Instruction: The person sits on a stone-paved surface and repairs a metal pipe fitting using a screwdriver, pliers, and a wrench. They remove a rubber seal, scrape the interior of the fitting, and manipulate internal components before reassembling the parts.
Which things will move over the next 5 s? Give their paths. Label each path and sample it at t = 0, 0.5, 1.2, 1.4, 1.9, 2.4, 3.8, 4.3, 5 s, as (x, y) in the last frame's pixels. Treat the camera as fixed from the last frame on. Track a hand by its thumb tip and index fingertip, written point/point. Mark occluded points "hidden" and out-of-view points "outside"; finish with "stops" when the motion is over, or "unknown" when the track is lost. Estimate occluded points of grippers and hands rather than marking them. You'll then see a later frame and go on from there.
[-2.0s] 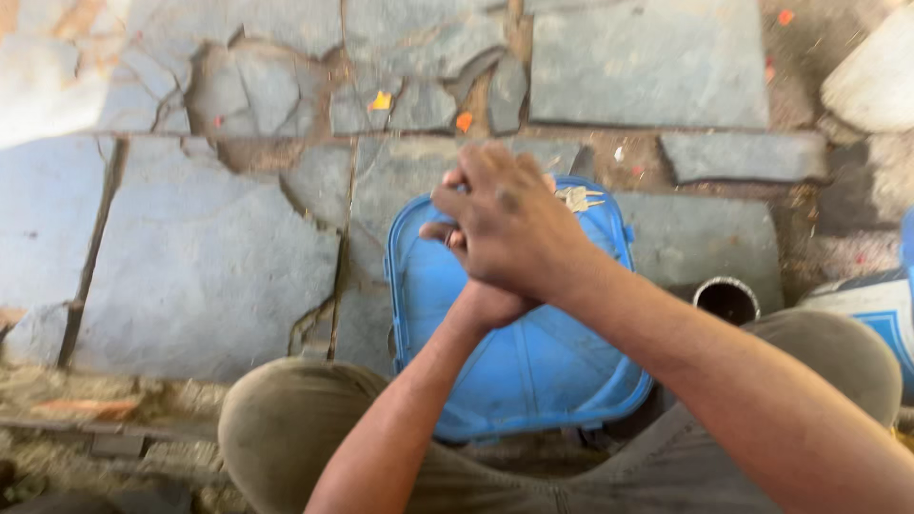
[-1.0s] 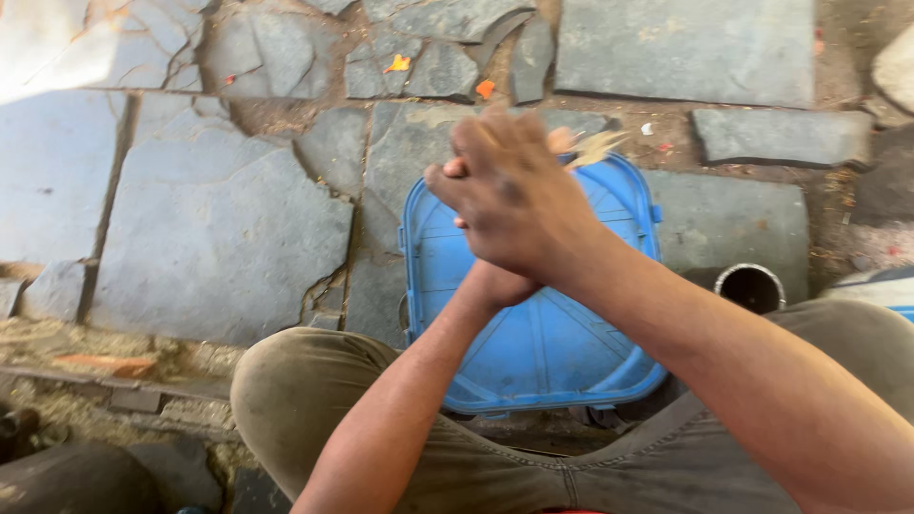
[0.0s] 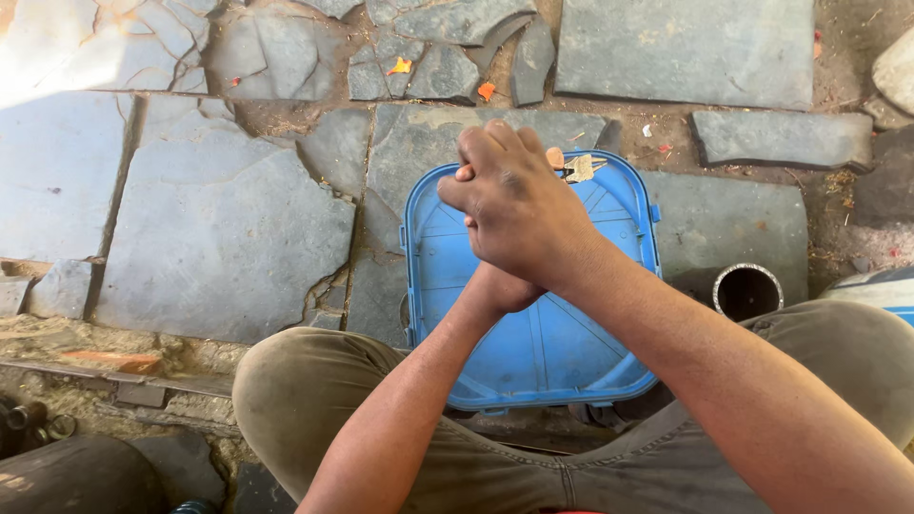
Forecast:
green-handled screwdriver: hidden hidden hidden hidden (538, 246) (537, 243) (496, 250) (489, 247) (477, 242)
pink-handled circlip pliers: (566, 167) (561, 169) (590, 187) (593, 210) (624, 252) (582, 295) stops
left hand: (569, 266)/(569, 225) (568, 270)/(568, 229) (572, 268)/(572, 221) (577, 274)/(579, 223) (582, 256)/(539, 270) (580, 250)/(543, 269) (509, 215)/(476, 247) unknown
right hand: (469, 212)/(466, 209) (468, 214)/(466, 206) (484, 225)/(480, 220) (490, 215)/(482, 208) (612, 203)/(614, 189) (573, 243)/(576, 228) outside outside outside

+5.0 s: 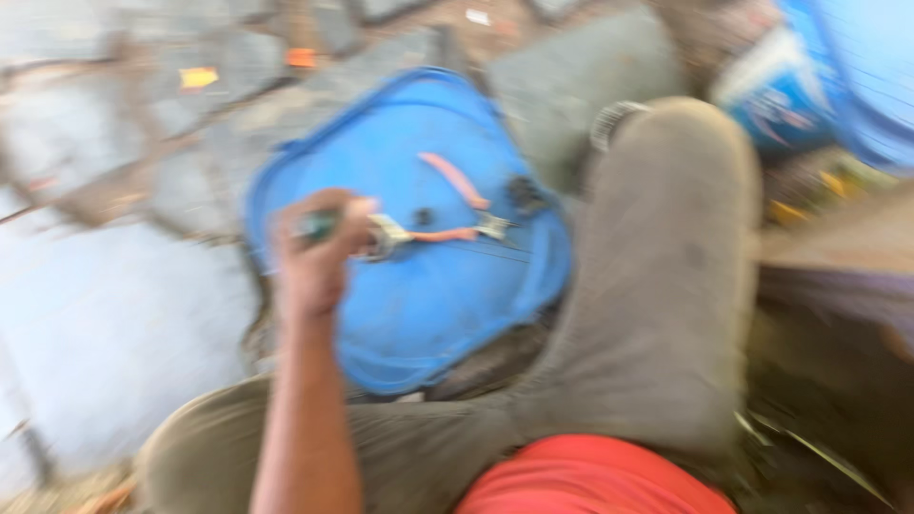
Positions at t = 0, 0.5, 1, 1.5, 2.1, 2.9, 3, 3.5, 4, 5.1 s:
green-handled screwdriver: (316, 227) (338, 209) (369, 210) (354, 205) (373, 206) (367, 217) (374, 213) (364, 210) (356, 209) (348, 207)
open-ended steel wrench: hidden hidden (266, 185) (49, 251) (96, 249) (199, 317) (155, 292) (221, 276) (384, 194) (431, 181)
left hand: (367, 211)/(365, 215) (383, 195)/(375, 229) (408, 194)/(407, 220) (388, 189)/(378, 219) (406, 196)/(389, 227) (403, 210)/(397, 222) (410, 204)/(391, 232) (398, 203)/(397, 226) (395, 201)/(387, 230) (387, 185)/(372, 216)
right hand: (770, 382)/(778, 338) (696, 282)/(698, 230) (500, 249)/(468, 157) (405, 225)/(339, 139) (420, 209)/(410, 123) (404, 250)/(394, 195) (405, 226)/(406, 173) (399, 228)/(428, 207) (455, 195)/(475, 171) (476, 229)/(468, 204)

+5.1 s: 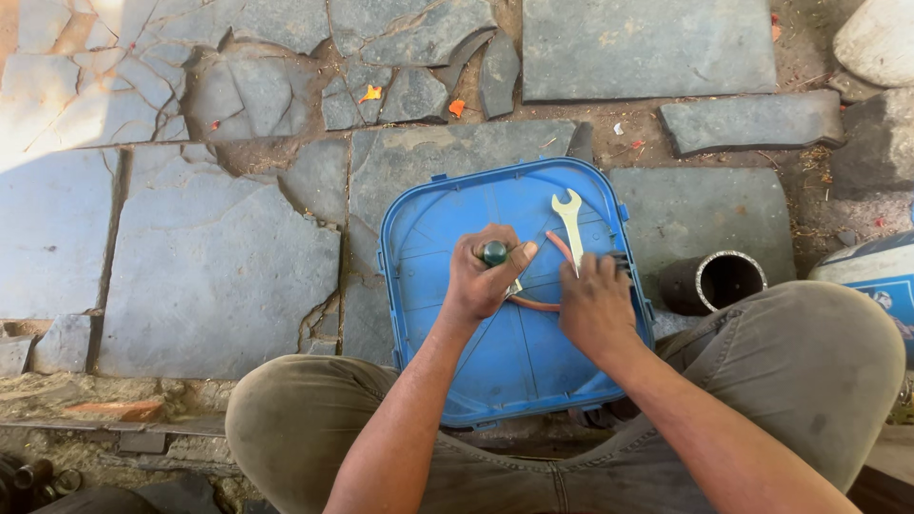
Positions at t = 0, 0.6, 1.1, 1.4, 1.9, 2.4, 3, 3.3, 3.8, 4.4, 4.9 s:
pink-handled circlip pliers: (553, 281) (558, 268) (603, 257) (607, 262) (591, 224) (557, 249) (556, 249) (553, 249) (544, 242) (527, 238) (520, 243)
left hand: (533, 248)/(508, 267) (538, 245)/(509, 267) (541, 249)/(507, 268) (544, 247)/(514, 264) (546, 247)/(518, 265) (546, 246)/(526, 260) (544, 247)/(527, 259) (544, 251)/(524, 255) (540, 245)/(509, 248) (541, 254)/(518, 215) (539, 255)/(517, 212)
right hand: (568, 300)/(569, 276) (551, 296)/(561, 294) (687, 204)/(651, 242) (700, 214)/(618, 219) (608, 248)/(619, 125) (555, 282)/(563, 174) (553, 267)/(566, 185) (541, 264)/(557, 188) (536, 264)/(536, 183) (512, 270)/(531, 163) (504, 276)/(508, 169)

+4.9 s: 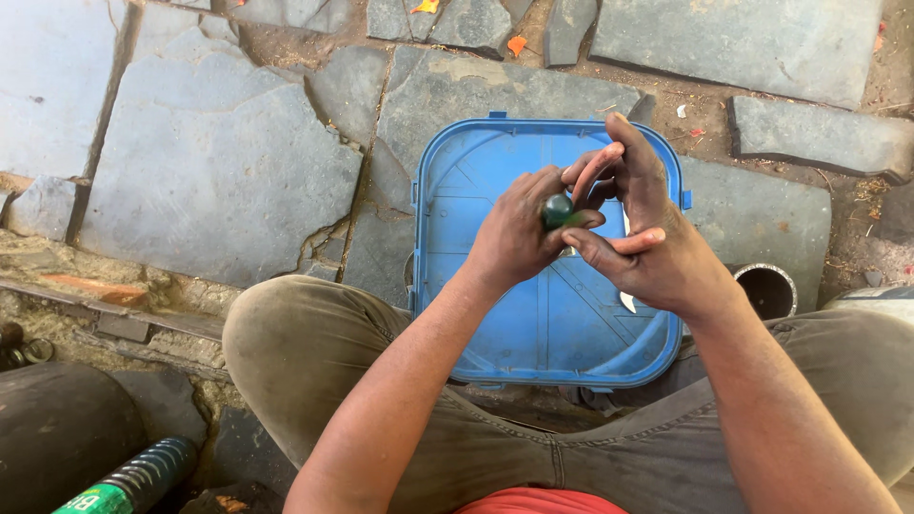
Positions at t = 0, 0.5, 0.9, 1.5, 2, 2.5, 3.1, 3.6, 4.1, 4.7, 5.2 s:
pink-handled circlip pliers: (598, 210) (593, 210) (590, 208) (606, 201) (610, 206) (615, 207) (631, 204) (622, 201) (618, 196) (611, 200) (616, 210)
left hand: (602, 227)/(585, 172) (596, 230)/(584, 178) (600, 217)/(586, 184) (597, 231)/(585, 176) (600, 234)/(582, 184) (600, 233)/(578, 191) (599, 233)/(579, 200) (594, 232)/(577, 180) (600, 244)/(580, 186) (597, 245)/(570, 201) (596, 244)/(553, 213)
right hand: (564, 242)/(614, 118) (557, 245)/(597, 135) (563, 255)/(595, 138) (589, 218)/(588, 160) (583, 221)/(593, 165) (591, 220)/(604, 170) (589, 217)/(607, 183) (584, 234)/(609, 168) (595, 208)/(636, 172) (601, 239)/(616, 211) (597, 238)/(607, 199)

